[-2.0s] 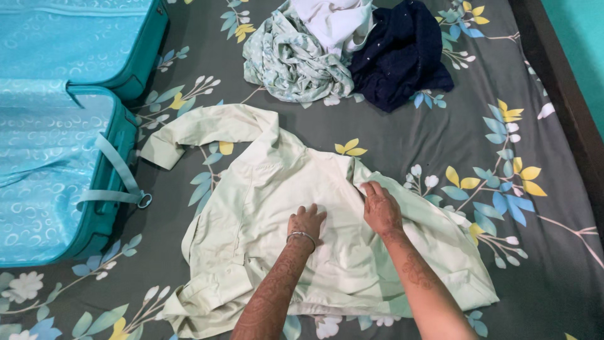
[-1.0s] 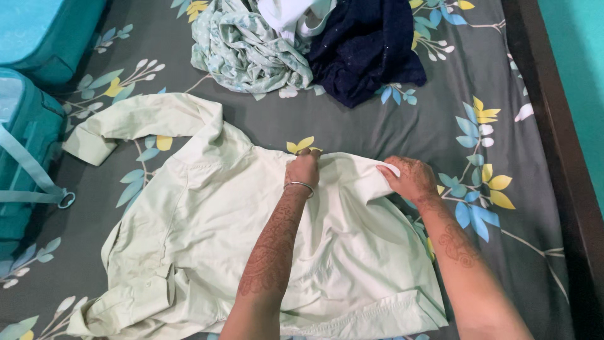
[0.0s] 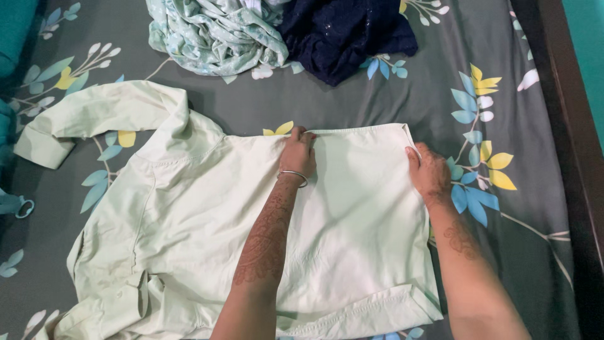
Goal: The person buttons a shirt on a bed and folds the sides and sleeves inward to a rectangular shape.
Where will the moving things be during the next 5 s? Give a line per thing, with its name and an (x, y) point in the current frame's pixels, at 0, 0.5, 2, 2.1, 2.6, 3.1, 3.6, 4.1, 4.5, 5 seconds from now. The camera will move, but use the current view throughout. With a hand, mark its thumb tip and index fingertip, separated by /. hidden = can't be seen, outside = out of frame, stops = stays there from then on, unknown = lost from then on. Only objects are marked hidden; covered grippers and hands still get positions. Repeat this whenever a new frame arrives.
left hand: (310, 149)/(313, 137) (326, 161)/(320, 138) (365, 201)/(367, 173) (369, 202)/(369, 173) (369, 210)/(374, 187) (389, 171)/(399, 152) (319, 185)/(309, 157) (301, 184)/(281, 150) (288, 179)/(279, 150) (238, 153)/(242, 139)
right hand: (408, 149)/(415, 148) (338, 213)/(350, 193) (417, 212)/(428, 220) (419, 214)/(431, 223) (385, 222)/(405, 200) (369, 198)/(389, 176) (370, 198)/(391, 175) (334, 187)/(354, 164) (297, 186)/(333, 142) (295, 196)/(330, 140)

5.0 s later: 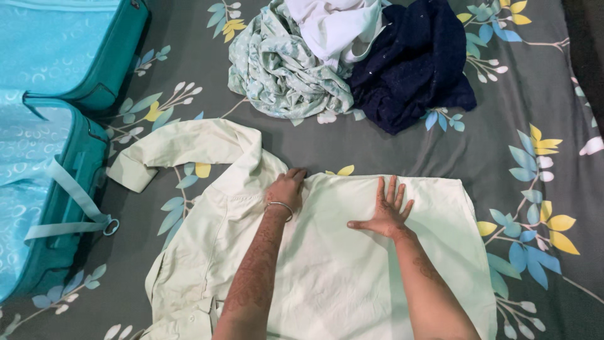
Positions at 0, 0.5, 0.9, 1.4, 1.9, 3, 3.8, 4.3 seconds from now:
left hand: (300, 185)/(303, 172) (286, 176)/(286, 169) (326, 235)/(329, 210) (345, 282)/(345, 254) (341, 237)/(348, 215) (362, 227)/(361, 203) (357, 209)/(352, 185) (319, 208)/(311, 180)
right hand: (349, 230)/(384, 178) (347, 227)/(382, 177) (347, 220)/(375, 194) (339, 259)/(339, 230) (348, 230)/(353, 204) (360, 226)/(367, 199) (379, 204)/(412, 191) (328, 227)/(350, 201)

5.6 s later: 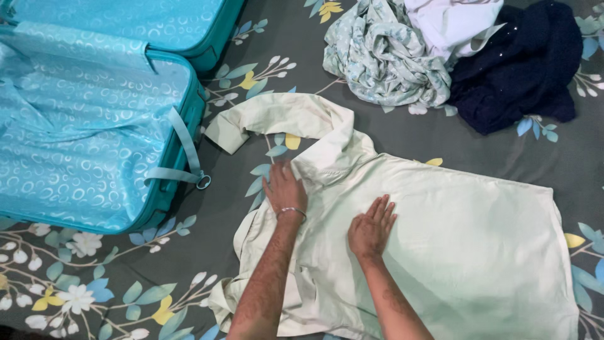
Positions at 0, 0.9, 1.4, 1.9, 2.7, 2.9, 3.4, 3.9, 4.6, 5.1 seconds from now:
pale green long-sleeved shirt: (377, 247) (376, 239) (371, 243) (367, 233) (370, 236) (372, 236) (371, 254) (370, 261) (379, 262) (381, 256)
left hand: (301, 180)/(290, 162) (304, 175)/(304, 164) (337, 197)/(343, 174) (302, 205)/(304, 180) (299, 158)/(297, 148) (295, 159)/(293, 151) (275, 195)/(280, 193) (280, 187)/(282, 178) (347, 208)/(359, 196) (409, 227)/(412, 201)
right hand: (357, 215)/(380, 197) (335, 205)/(349, 180) (342, 196)/(352, 173) (311, 194)/(325, 171) (362, 162)/(374, 147) (378, 161)/(381, 152) (370, 213)/(368, 204) (365, 218)/(358, 210) (380, 228)/(377, 212) (411, 224)/(416, 201)

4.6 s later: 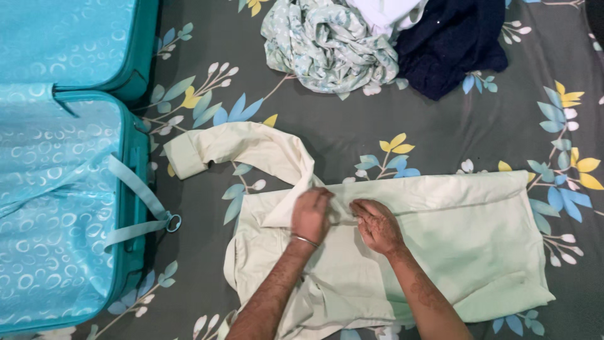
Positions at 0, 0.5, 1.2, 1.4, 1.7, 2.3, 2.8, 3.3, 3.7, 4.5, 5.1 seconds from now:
pale green long-sleeved shirt: (368, 253) (367, 243) (371, 250) (367, 251) (367, 248) (373, 246) (377, 249) (379, 248) (372, 255) (380, 267) (370, 260)
left hand: (322, 210)/(330, 195) (384, 207)/(380, 182) (428, 206)/(417, 181) (430, 206)/(425, 181) (442, 209)/(433, 180) (433, 199)/(410, 175) (392, 208)/(359, 185) (300, 204)/(275, 186) (276, 218)/(274, 222) (287, 259)/(281, 257) (275, 236)/(280, 233)
right hand: (359, 219)/(352, 204) (384, 204)/(382, 180) (434, 191)/(441, 167) (456, 186)/(463, 163) (462, 177)/(481, 159) (450, 177)/(471, 159) (406, 190)/(429, 172) (332, 199)/(327, 192) (329, 199)/(330, 198) (324, 217)/(322, 215) (318, 216)/(309, 204)

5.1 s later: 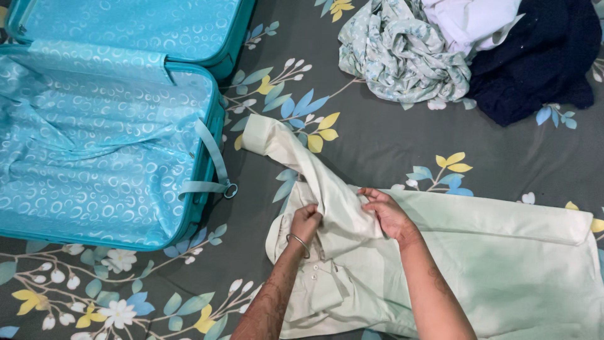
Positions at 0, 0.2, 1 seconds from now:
left hand: (319, 218)/(324, 216) (307, 203)/(316, 197) (323, 200)/(310, 182)
right hand: (364, 207)/(357, 195) (362, 194)/(362, 188) (345, 209)/(346, 197)

